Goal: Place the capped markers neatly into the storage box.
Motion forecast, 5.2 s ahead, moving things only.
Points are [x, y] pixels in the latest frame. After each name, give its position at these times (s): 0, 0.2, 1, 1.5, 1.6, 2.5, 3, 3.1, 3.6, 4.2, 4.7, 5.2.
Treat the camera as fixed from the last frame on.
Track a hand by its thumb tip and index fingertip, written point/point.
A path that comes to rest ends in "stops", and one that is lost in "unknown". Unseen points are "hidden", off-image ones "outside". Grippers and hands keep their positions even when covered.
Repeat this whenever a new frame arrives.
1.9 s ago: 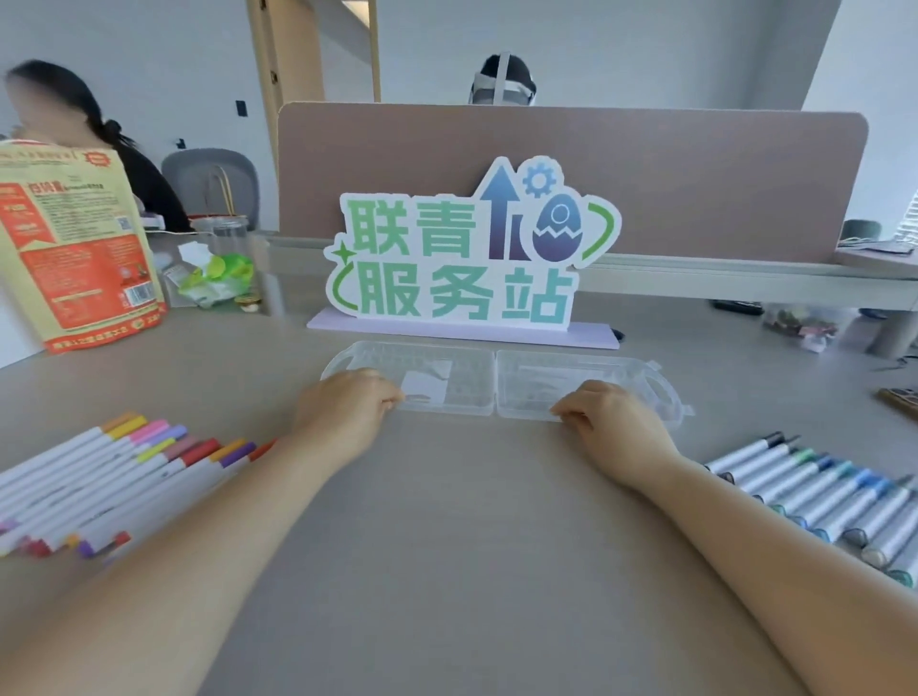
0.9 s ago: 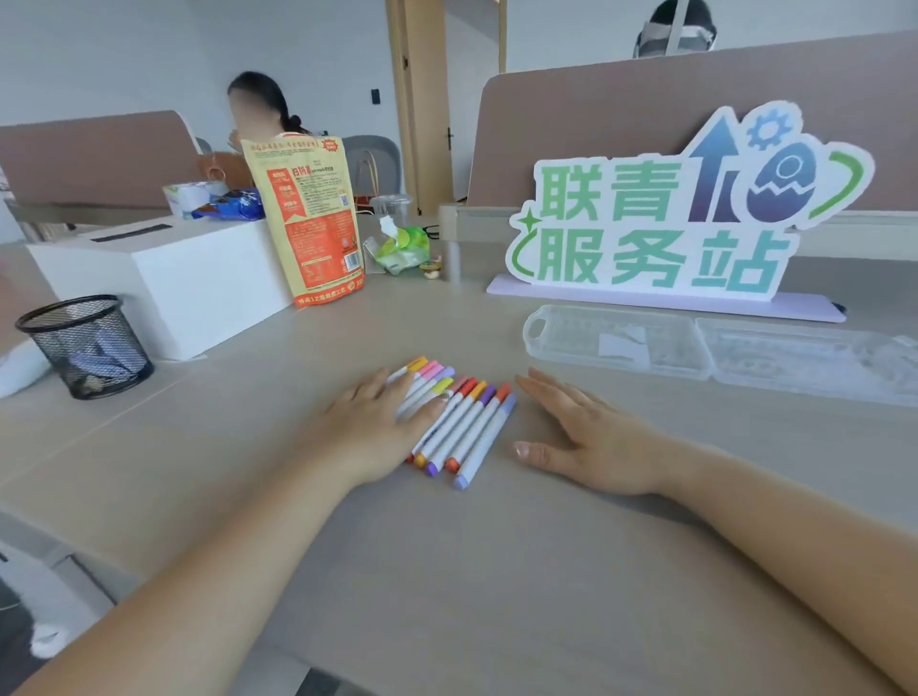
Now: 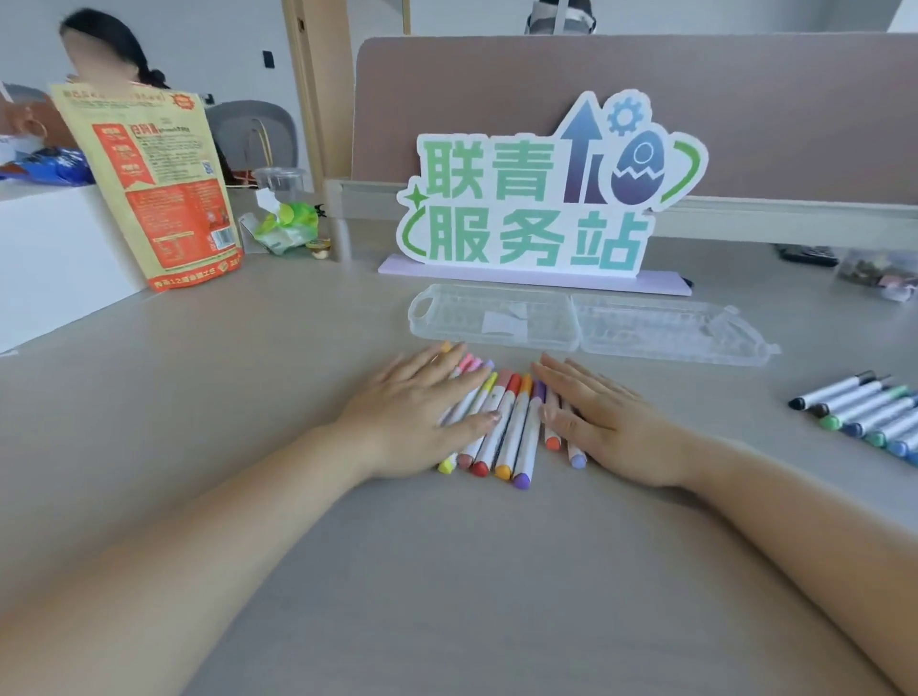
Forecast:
red-capped marker: [498, 425] [510, 425] [521, 423] [517, 417] [516, 412] [515, 386] [448, 300] [436, 281] [448, 309] [440, 307] [443, 315] [441, 321]
red-orange-capped marker: [552, 416] [555, 409] [567, 403] [565, 402] [565, 401] [577, 400] [571, 373] [560, 354] [538, 323] [520, 306] [493, 308] [480, 319]
tan-capped marker: [399, 363] [431, 363] [433, 363] [435, 363] [435, 363] [402, 381] stops
dusty-rose-capped marker: [483, 420] [500, 407] [507, 404] [507, 403] [504, 401] [486, 407] [477, 409] stops
coral-pink-capped marker: hidden hidden [459, 373] [463, 369] [462, 367] [444, 379] [434, 386] stops
light-pink-capped marker: [449, 385] [467, 374] [472, 373] [476, 369] [475, 368] [458, 381] [449, 388] stops
golden-yellow-capped marker: hidden hidden [445, 372] [447, 367] [446, 365] [428, 379] [418, 387] stops
lemon-yellow-capped marker: [469, 422] [485, 411] [493, 409] [492, 404] [490, 403] [473, 404] [464, 405] stops
pale-lilac-capped marker: [572, 431] [573, 435] [647, 434] stops
left hand: [501, 411]/[495, 354] [509, 396]/[499, 349] [538, 485]/[544, 386] [536, 455]/[530, 403] [530, 445]/[520, 403] [501, 401]/[496, 408] [435, 316]/[434, 327] [415, 293]/[415, 303] [429, 314]/[428, 335] [432, 316]/[413, 339] [443, 320]/[452, 297] [444, 322]/[453, 306]
right hand: [547, 407]/[529, 359] [551, 403]/[533, 359] [559, 449]/[555, 352] [561, 389]/[550, 364] [562, 393]/[550, 367] [562, 387]/[577, 395] [559, 368]/[581, 389] [558, 355]/[574, 369] [544, 323]/[549, 336] [529, 310]/[530, 325] [498, 304]/[511, 321] [484, 310]/[487, 333]

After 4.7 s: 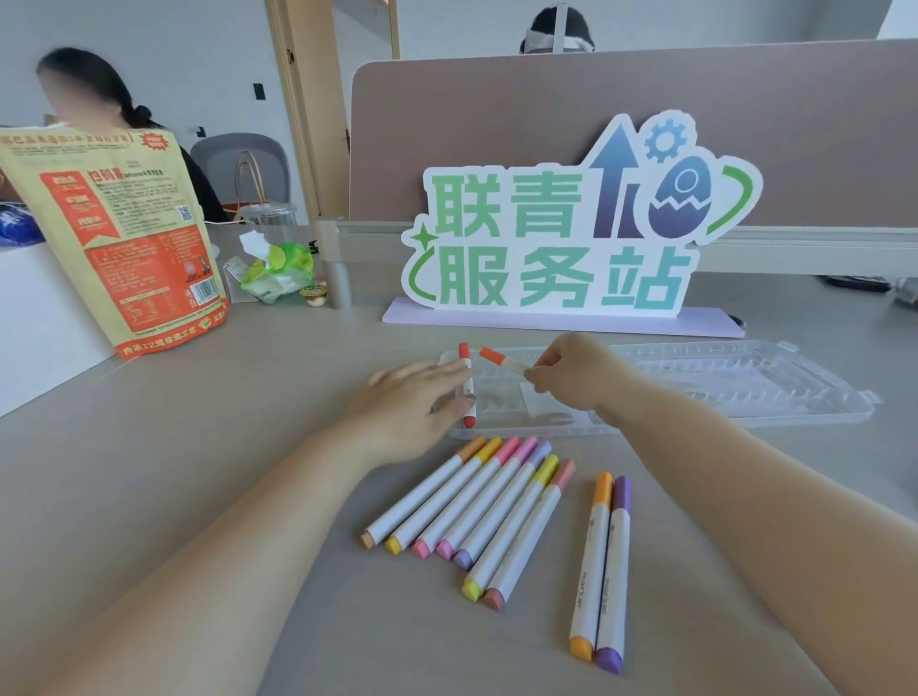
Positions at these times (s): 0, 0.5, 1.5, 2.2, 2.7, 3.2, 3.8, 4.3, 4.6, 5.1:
red-orange-capped marker: [528, 373] [513, 387] [487, 387] stops
tan-capped marker: [423, 492] [423, 492] [423, 492] [423, 492] [423, 492] [440, 487] [460, 522] [473, 531] [473, 531] [444, 511]
left hand: [468, 391]/[476, 359] [470, 394]/[477, 369] [456, 397]/[474, 372] [458, 394]/[474, 368] [452, 399]/[462, 368] [451, 490]/[469, 477] [460, 503]/[485, 480] [475, 509]/[499, 486] [485, 516]/[502, 488] [457, 506]/[441, 505]
right hand: [533, 366]/[547, 384] [516, 374]/[520, 401] [478, 363]/[470, 359] [474, 390]/[468, 370] [515, 372]/[504, 353] [606, 453]/[594, 447] [629, 453]/[610, 448] [643, 447]/[623, 447] [623, 456]/[606, 457] [591, 486]/[593, 459]

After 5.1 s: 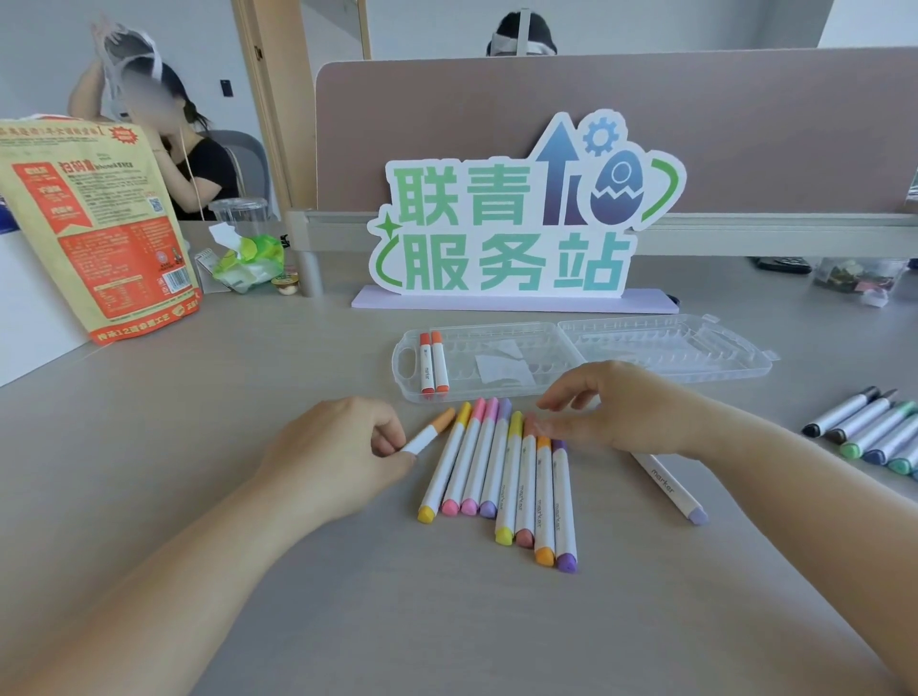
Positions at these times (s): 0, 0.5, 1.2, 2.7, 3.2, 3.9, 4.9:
tan-capped marker: [402, 456] [412, 421] [418, 407] [447, 364] stops
dusty-rose-capped marker: [526, 481] [528, 477] [547, 454] [485, 355] [479, 358] [474, 356] [466, 362]
orange-capped marker: [544, 494] [544, 494] [573, 480] [607, 488] stops
dark-purple-capped marker: [564, 498] [564, 498] [595, 496] [638, 500] stops
left hand: [414, 453]/[400, 452] [418, 420]/[412, 423] [424, 403]/[417, 398] [454, 335]/[441, 336] [461, 365]/[461, 341] [448, 366]/[456, 353] [442, 362]/[459, 348]
right hand: [526, 428]/[533, 410] [515, 483]/[514, 414] [526, 429]/[554, 434] [474, 335]/[496, 363] [478, 344]/[483, 360] [463, 337]/[473, 334] [453, 349]/[465, 363]

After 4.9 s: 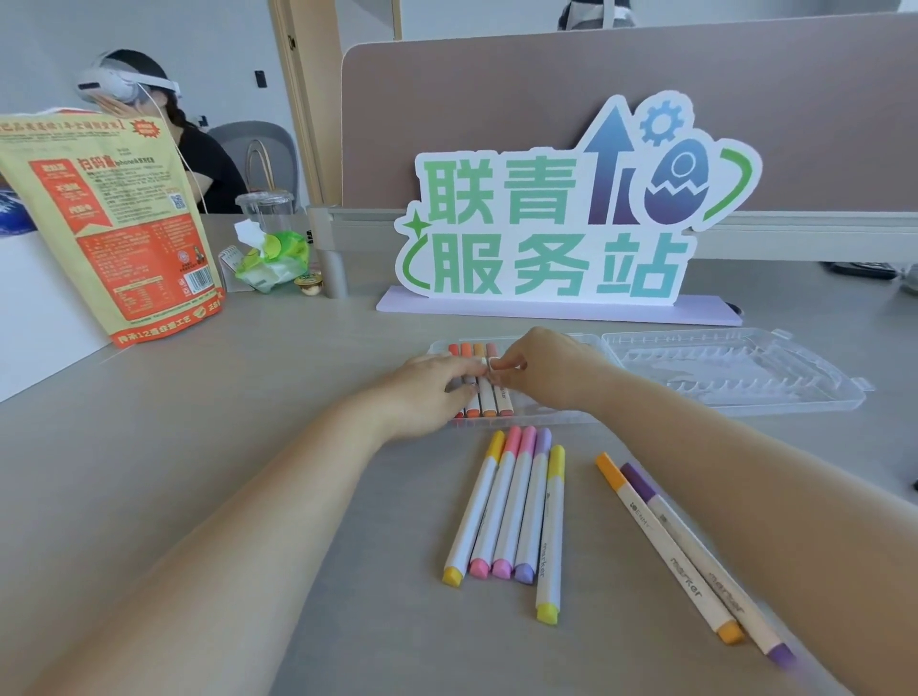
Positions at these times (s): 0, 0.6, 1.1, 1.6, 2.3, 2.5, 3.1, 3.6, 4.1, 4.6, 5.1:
coral-pink-capped marker: [496, 502] [496, 502] [499, 504] [495, 498] [470, 411] [486, 375] [514, 376] [520, 368] [519, 361] [516, 375] [514, 379]
light-pink-capped marker: [515, 502] [515, 502] [519, 502] [538, 505] [582, 468] [588, 393] [562, 358] stops
lemon-yellow-capped marker: [552, 534] [552, 534] [552, 534] [601, 541] [643, 541] stops
lavender-capped marker: [534, 505] [534, 505] [534, 505] [575, 517] [604, 512] stops
left hand: [473, 380]/[491, 363] [496, 470]/[504, 459] [511, 494]/[483, 515] [500, 502]/[461, 505] [472, 409]/[465, 428] [486, 376]/[470, 396] [513, 355]/[516, 340] [532, 373]/[528, 355] [526, 361]/[508, 376] [531, 371]/[522, 356] [520, 387]/[520, 371]
right hand: [485, 365]/[497, 379] [604, 443]/[592, 444] [543, 485]/[517, 482] [520, 474]/[550, 479] [557, 443]/[599, 469] [573, 373]/[605, 400] [553, 338]/[560, 366] [550, 338]/[557, 365] [552, 337]/[559, 364] [552, 337]/[559, 365] [552, 338]/[552, 340]

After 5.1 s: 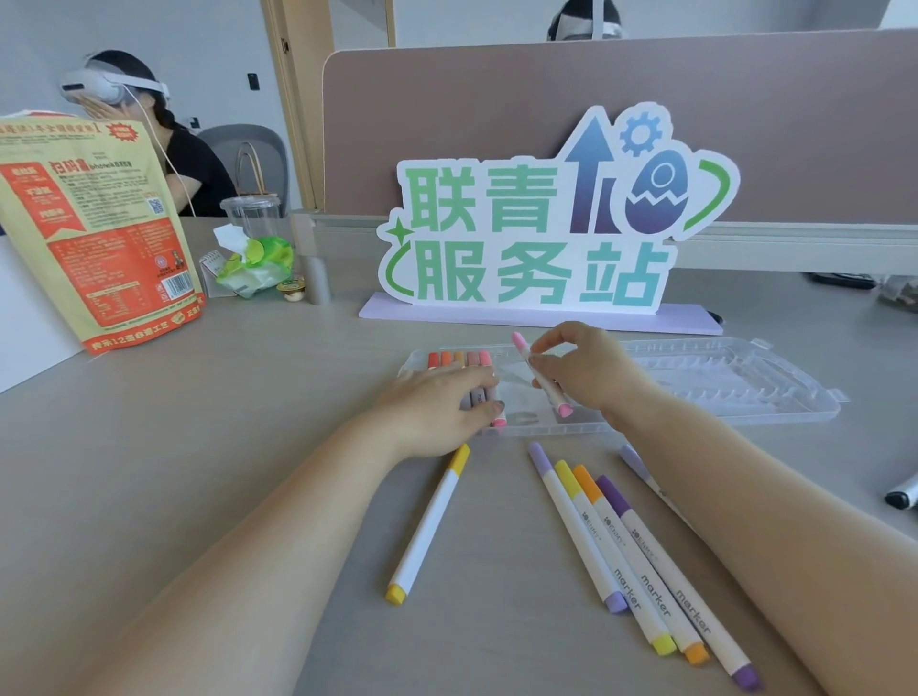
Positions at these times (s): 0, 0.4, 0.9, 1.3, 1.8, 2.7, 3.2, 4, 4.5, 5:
light-pink-capped marker: [542, 375] [518, 384] [508, 388] [508, 388] [506, 389] [511, 401] stops
orange-capped marker: [638, 564] [638, 564] [638, 564] [638, 564] [638, 564] [638, 564] [645, 543] [525, 448] [420, 413] [412, 414]
golden-yellow-capped marker: [427, 524] [427, 524] [427, 524] [427, 524] [427, 524] [455, 537] [456, 538] [457, 540] [451, 541] [514, 515]
left hand: [498, 397]/[499, 381] [480, 397]/[491, 383] [481, 397]/[489, 366] [479, 393]/[479, 388] [482, 393]/[493, 366] [487, 503]/[471, 502] [550, 515]/[578, 476] [541, 459]/[530, 460] [429, 408]/[432, 422] [422, 410]/[422, 422]
right hand: [531, 348]/[531, 350] [507, 353]/[500, 353] [506, 368]/[519, 394] [497, 375]/[500, 377] [497, 374]/[497, 375] [623, 491]/[631, 496] [604, 503]/[632, 509] [566, 423]/[564, 446] [437, 508]/[437, 503] [511, 515]/[515, 479]

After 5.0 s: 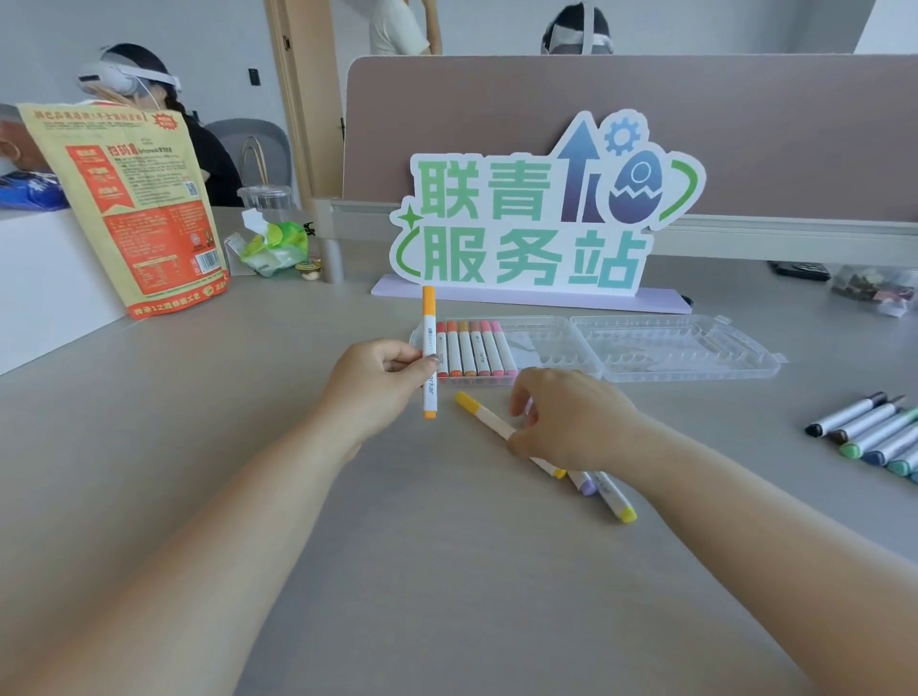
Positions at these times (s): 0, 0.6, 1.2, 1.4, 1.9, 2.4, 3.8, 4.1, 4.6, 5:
orange-capped marker: [430, 353] [458, 340] [516, 338] [517, 344] stops
golden-yellow-capped marker: [511, 435] [566, 347] [548, 335] [548, 337] [547, 338] [537, 345] [529, 347] stops
lemon-yellow-capped marker: [598, 478] [598, 478] [598, 478] [598, 478] [598, 478] [598, 478] [598, 478] [598, 478] [602, 459] [586, 461]
dark-purple-capped marker: [653, 457] [653, 457] [653, 457] [653, 457] [653, 457] [653, 457] [653, 457] [653, 457] [653, 457] [688, 465]
left hand: [437, 353]/[438, 360] [466, 344]/[465, 350] [517, 328]/[513, 344] [519, 330]/[505, 337] [524, 350]/[525, 332] [515, 352]/[514, 327] [504, 350]/[512, 332] [510, 350]/[517, 333] [589, 429]/[564, 437] [589, 430]/[551, 437]
right hand: [508, 435]/[511, 410] [570, 345]/[571, 363] [548, 333]/[548, 328] [548, 334]/[549, 330] [547, 331]/[542, 320] [541, 336]/[527, 327] [525, 343]/[542, 367] [543, 331]/[533, 326] [630, 382]/[622, 389] [628, 427]/[664, 428]

